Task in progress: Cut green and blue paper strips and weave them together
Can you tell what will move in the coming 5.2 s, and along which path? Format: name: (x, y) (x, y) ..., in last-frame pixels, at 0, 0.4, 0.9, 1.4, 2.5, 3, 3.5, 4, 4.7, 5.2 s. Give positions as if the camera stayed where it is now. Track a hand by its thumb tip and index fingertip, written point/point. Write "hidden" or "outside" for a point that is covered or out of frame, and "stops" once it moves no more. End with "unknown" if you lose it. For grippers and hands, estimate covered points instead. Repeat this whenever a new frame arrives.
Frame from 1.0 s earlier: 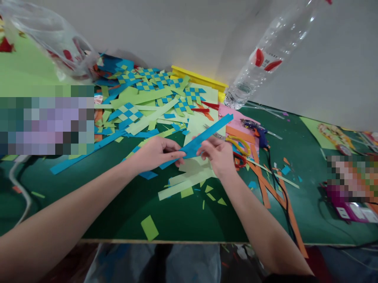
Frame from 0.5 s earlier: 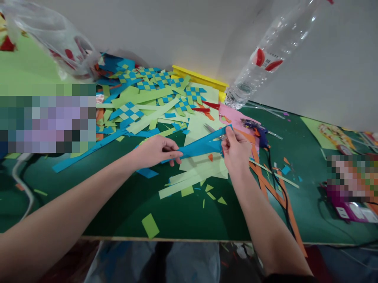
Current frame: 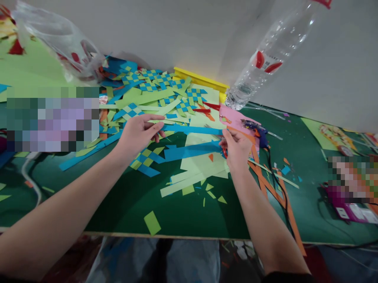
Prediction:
scissors with red and yellow handles: (224, 138) (224, 138) (226, 140) (226, 140) (231, 144) (231, 143) (232, 144) (228, 149) (226, 149) (227, 152)
long blue paper strip: (190, 130) (178, 144) (162, 143) (180, 145) hidden (175, 147) (179, 144) (185, 142) (184, 144) (188, 147)
left hand: (164, 123)/(165, 120) (150, 116)/(154, 109) (183, 149)/(189, 146) (178, 143)/(181, 143) (185, 152)/(188, 148) (176, 143)/(178, 144) (177, 141)/(181, 138) (186, 151)/(191, 141) (181, 145)/(185, 143) (185, 152)/(188, 148)
right hand: (223, 129)/(223, 132) (208, 137)/(212, 136) (233, 143)/(237, 140) (228, 149)/(233, 140) (234, 154)/(237, 141) (233, 155)/(237, 142) (233, 159)/(237, 143) (231, 160)/(234, 145) stops

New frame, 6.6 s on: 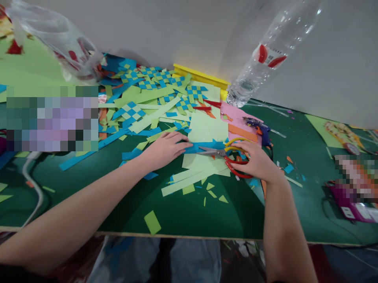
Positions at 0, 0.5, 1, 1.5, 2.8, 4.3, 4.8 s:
scissors with red and yellow handles: (224, 153) (223, 153) (223, 152) (223, 152) (225, 154) (218, 155) (217, 156)
left hand: (185, 150)/(191, 146) (182, 149)/(195, 147) (178, 148)/(194, 147) (176, 148)/(194, 147) (185, 146)/(191, 141) stops

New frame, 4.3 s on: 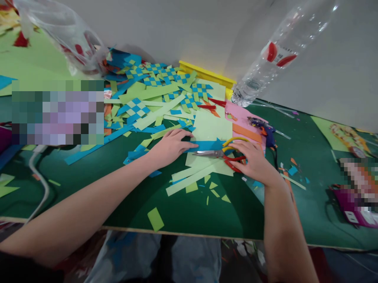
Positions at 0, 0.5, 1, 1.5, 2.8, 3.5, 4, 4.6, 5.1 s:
scissors with red and yellow handles: (221, 154) (221, 155) (225, 154) (222, 155) (214, 154) (211, 156) (217, 155) stops
left hand: (187, 146)/(198, 147) (188, 144)/(195, 138) (194, 143)/(202, 141) (186, 147)/(198, 147) (184, 146)/(198, 147) (185, 147)/(198, 147) (186, 148)/(193, 144) (191, 146)/(194, 144) (186, 151)/(195, 147)
right hand: (230, 160)/(227, 147) (228, 163)/(227, 150) (231, 163)/(230, 150) (230, 163)/(228, 150) (222, 163)/(220, 149) (218, 164)/(216, 152) (223, 164)/(222, 151) (223, 164)/(223, 151) (226, 164)/(226, 151)

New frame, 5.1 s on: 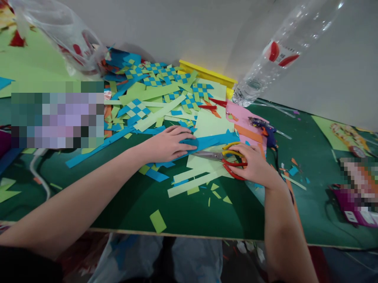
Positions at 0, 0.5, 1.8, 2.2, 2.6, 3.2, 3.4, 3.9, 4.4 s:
left hand: (187, 152)/(196, 149) (191, 156)/(194, 150) (187, 150)/(199, 149) (186, 150)/(199, 149) (186, 150)/(199, 149) (185, 150)/(198, 149) (189, 145)/(199, 140) (187, 152)/(197, 146) (183, 149)/(197, 149)

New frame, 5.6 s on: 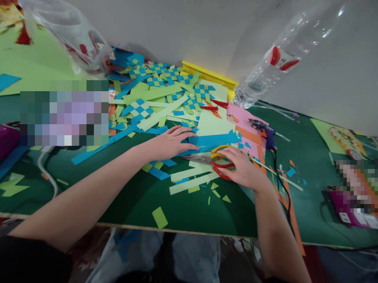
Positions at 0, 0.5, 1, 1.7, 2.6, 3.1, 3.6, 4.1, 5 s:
scissors with red and yellow handles: (209, 159) (205, 158) (206, 158) (206, 160) (204, 158) (202, 159) (197, 160) (197, 163) (239, 139)
left hand: (183, 148)/(198, 149) (185, 148)/(198, 148) (178, 157)/(189, 129) (169, 151)/(184, 146) (172, 148)/(188, 152) (172, 148)/(188, 152) (171, 148)/(188, 152) (171, 148)/(188, 152) (176, 150)/(180, 147)
right hand: (217, 167)/(215, 155) (213, 167)/(210, 154) (213, 167)/(211, 155) (212, 168)/(211, 155) (211, 168)/(210, 156) (209, 168)/(207, 156) (205, 169)/(202, 157) (205, 171)/(201, 158) (238, 148)/(246, 141)

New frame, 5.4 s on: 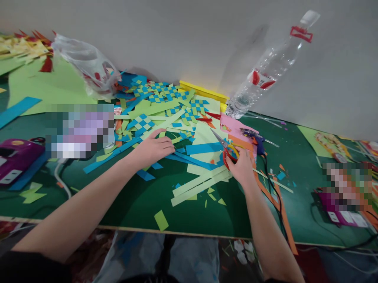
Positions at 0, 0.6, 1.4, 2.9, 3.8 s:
wide blue paper strip: (204, 148) (204, 148) (203, 149) (204, 147) (200, 141)
left hand: (170, 148)/(174, 153) (159, 132)/(164, 131) (179, 160)/(184, 149) (184, 170)/(196, 152) (181, 155)/(192, 141)
right hand: (227, 156)/(233, 148) (229, 155)/(236, 145) (215, 161)/(215, 151) (210, 164)/(210, 156) (223, 154)/(218, 149)

